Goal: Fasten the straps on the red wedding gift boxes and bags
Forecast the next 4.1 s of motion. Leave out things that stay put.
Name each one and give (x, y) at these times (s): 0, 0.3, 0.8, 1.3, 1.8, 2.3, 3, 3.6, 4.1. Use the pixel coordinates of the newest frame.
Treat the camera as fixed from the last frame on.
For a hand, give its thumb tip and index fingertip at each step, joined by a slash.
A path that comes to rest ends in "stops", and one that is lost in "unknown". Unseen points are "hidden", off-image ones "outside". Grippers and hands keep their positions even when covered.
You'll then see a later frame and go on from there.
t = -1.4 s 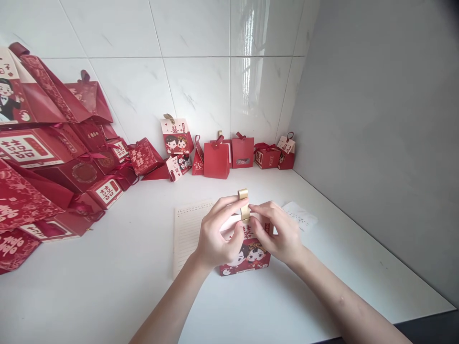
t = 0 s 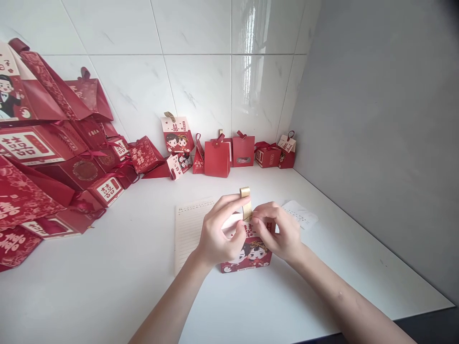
left hand: (239, 220)/(254, 199) (240, 220)/(254, 199) (241, 217)/(253, 199) (243, 219)/(252, 200) (245, 219)/(234, 186) (245, 219)/(237, 193) (244, 217)/(240, 199) stops
right hand: (257, 216)/(256, 222) (256, 216)/(255, 223) (256, 217)/(254, 223) (257, 218)/(255, 226) (255, 217)/(256, 219) (256, 216)/(256, 219) (254, 215)/(259, 215) (253, 217)/(258, 202) (252, 217)/(255, 217)

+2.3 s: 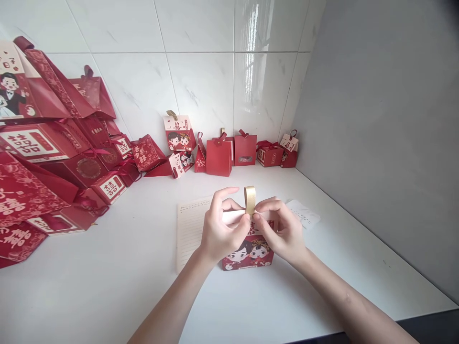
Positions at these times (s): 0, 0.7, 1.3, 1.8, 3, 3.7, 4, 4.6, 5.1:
right hand: (258, 215)/(258, 218) (256, 215)/(261, 214) (255, 216)/(261, 202) (255, 216)/(257, 216) (255, 215)/(258, 216) (255, 216)/(259, 218) (255, 216)/(259, 218) (255, 216)/(258, 217) (256, 214)/(261, 206)

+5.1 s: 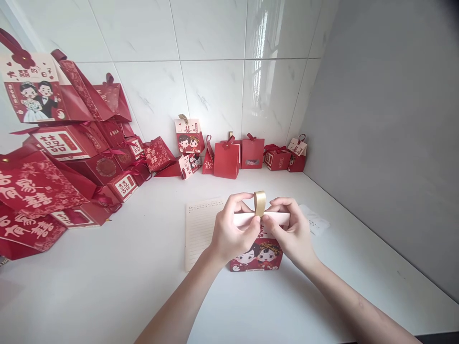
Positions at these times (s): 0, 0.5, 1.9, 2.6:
left hand: (257, 220)/(254, 200) (257, 222)/(256, 202) (255, 215)/(255, 217) (258, 220)/(253, 226)
right hand: (265, 216)/(269, 209) (266, 218)/(269, 217) (257, 222)/(260, 217) (265, 223)/(265, 226)

